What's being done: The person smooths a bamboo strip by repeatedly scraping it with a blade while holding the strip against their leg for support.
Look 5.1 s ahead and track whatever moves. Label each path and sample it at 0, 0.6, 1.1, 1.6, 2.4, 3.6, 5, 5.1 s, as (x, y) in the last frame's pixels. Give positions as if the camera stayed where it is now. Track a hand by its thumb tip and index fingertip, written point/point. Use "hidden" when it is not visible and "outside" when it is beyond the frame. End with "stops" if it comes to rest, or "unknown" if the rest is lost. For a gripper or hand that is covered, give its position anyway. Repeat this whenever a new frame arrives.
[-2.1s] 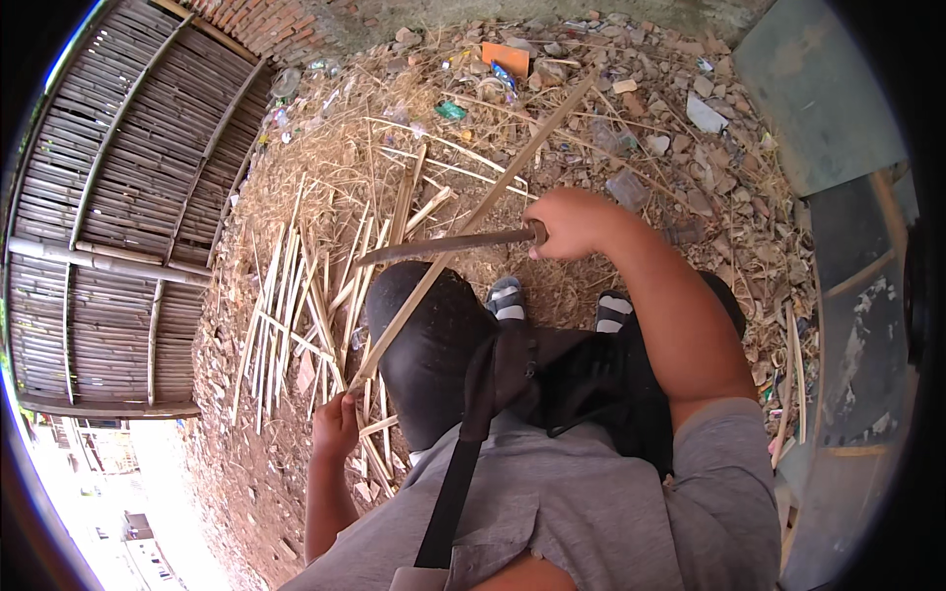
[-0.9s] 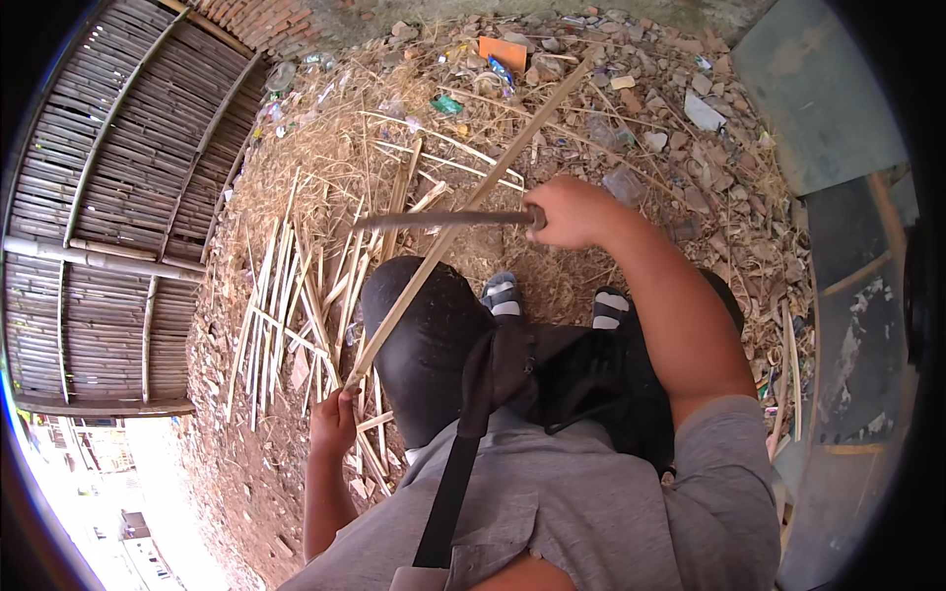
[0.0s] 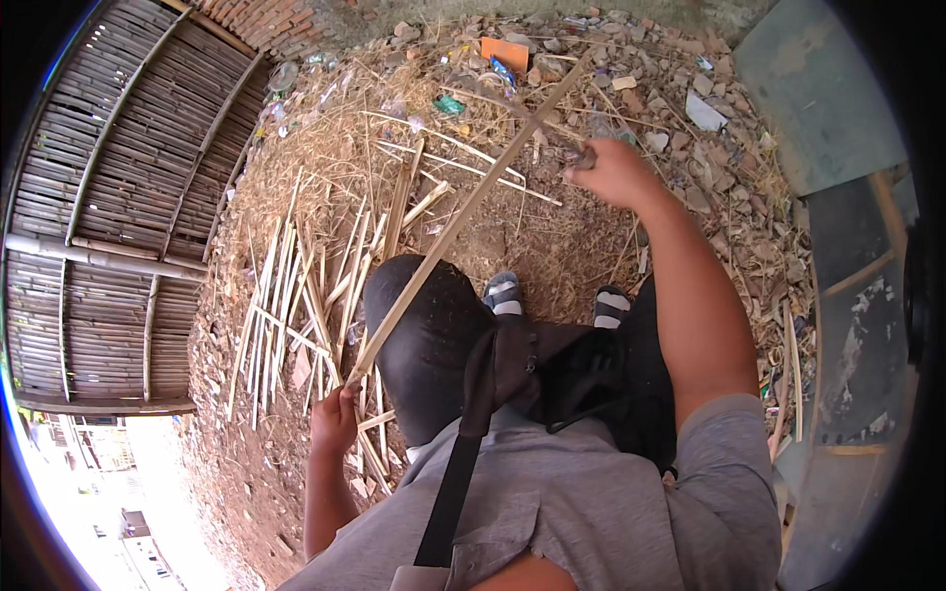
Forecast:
dark curved machete: (532, 121) (484, 174) (460, 235) (552, 118) (548, 122) (495, 149) (538, 139) (574, 110)
right hand: (568, 182)/(583, 170) (554, 210)/(562, 195) (535, 249)/(544, 229) (582, 168)/(597, 159) (576, 163)/(593, 160) (543, 204)/(559, 190) (554, 200)/(569, 186) (566, 172)/(585, 172)

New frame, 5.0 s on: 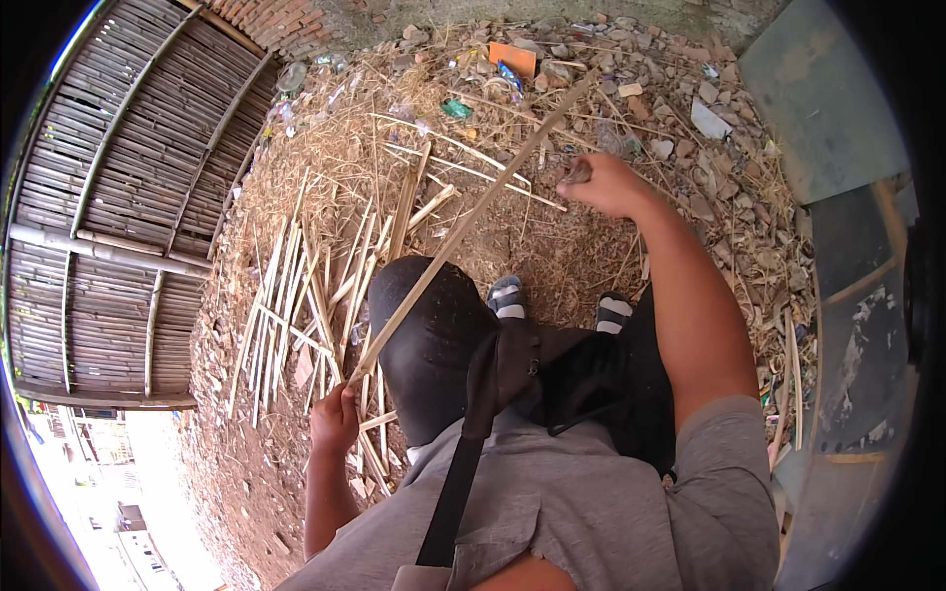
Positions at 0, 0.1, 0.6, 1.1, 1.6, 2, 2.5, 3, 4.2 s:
dark curved machete: (541, 145) (577, 116) (483, 186) (478, 205) (500, 181) (533, 130) (513, 179) (505, 186) (524, 166)
right hand: (556, 205)/(571, 191) (568, 178)/(587, 178) (542, 237)/(552, 215) (537, 238)/(549, 209) (541, 232)/(551, 209) (561, 203)/(574, 189) (542, 236)/(550, 209) (539, 240)/(545, 212) (548, 222)/(557, 203)

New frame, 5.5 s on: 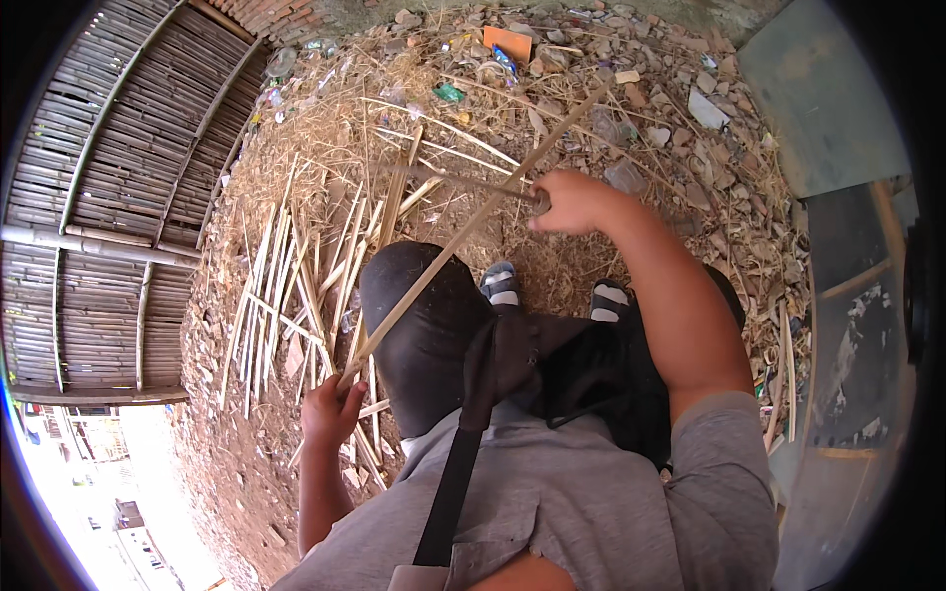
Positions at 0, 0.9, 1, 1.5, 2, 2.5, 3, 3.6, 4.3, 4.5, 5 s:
dark curved machete: (476, 183) (512, 156) (470, 185) (474, 185) (465, 197) (487, 169) (537, 143) (520, 155) (469, 214) (524, 163) (540, 151)
right hand: (539, 224)/(545, 198) (546, 209)/(556, 183) (540, 226)/(544, 195) (541, 227)/(547, 197) (535, 231)/(543, 206) (548, 213)/(558, 194) (565, 190)/(581, 164) (552, 195)/(567, 178) (546, 238)/(557, 214) (558, 215)/(566, 188) (569, 207)/(575, 176)

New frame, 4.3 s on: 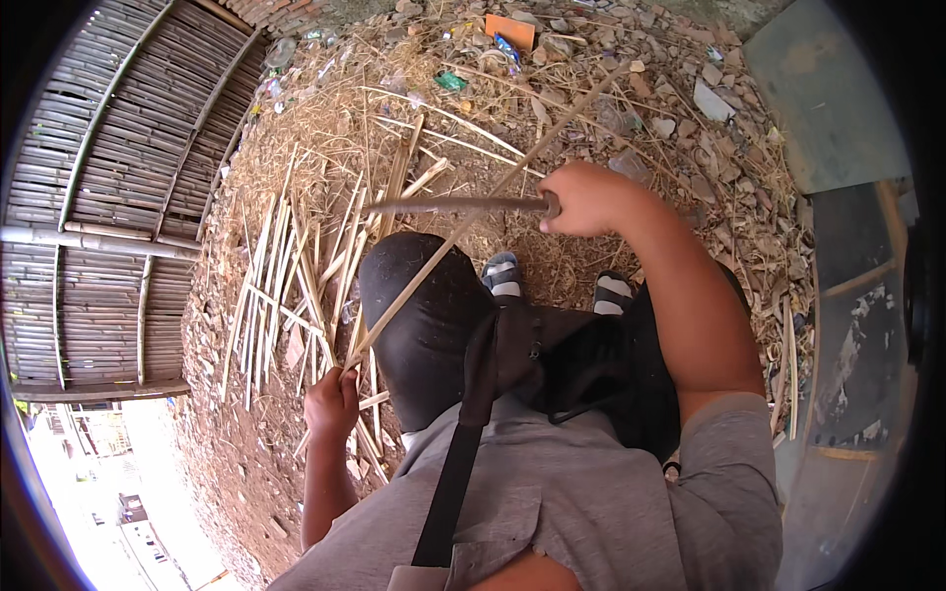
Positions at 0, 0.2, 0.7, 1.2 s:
dark curved machete: (470, 204) (527, 152) (543, 140) (530, 133)
right hand: (549, 229)/(560, 204) (561, 205)/(569, 177) (573, 197)/(579, 165) (574, 202)/(579, 183)

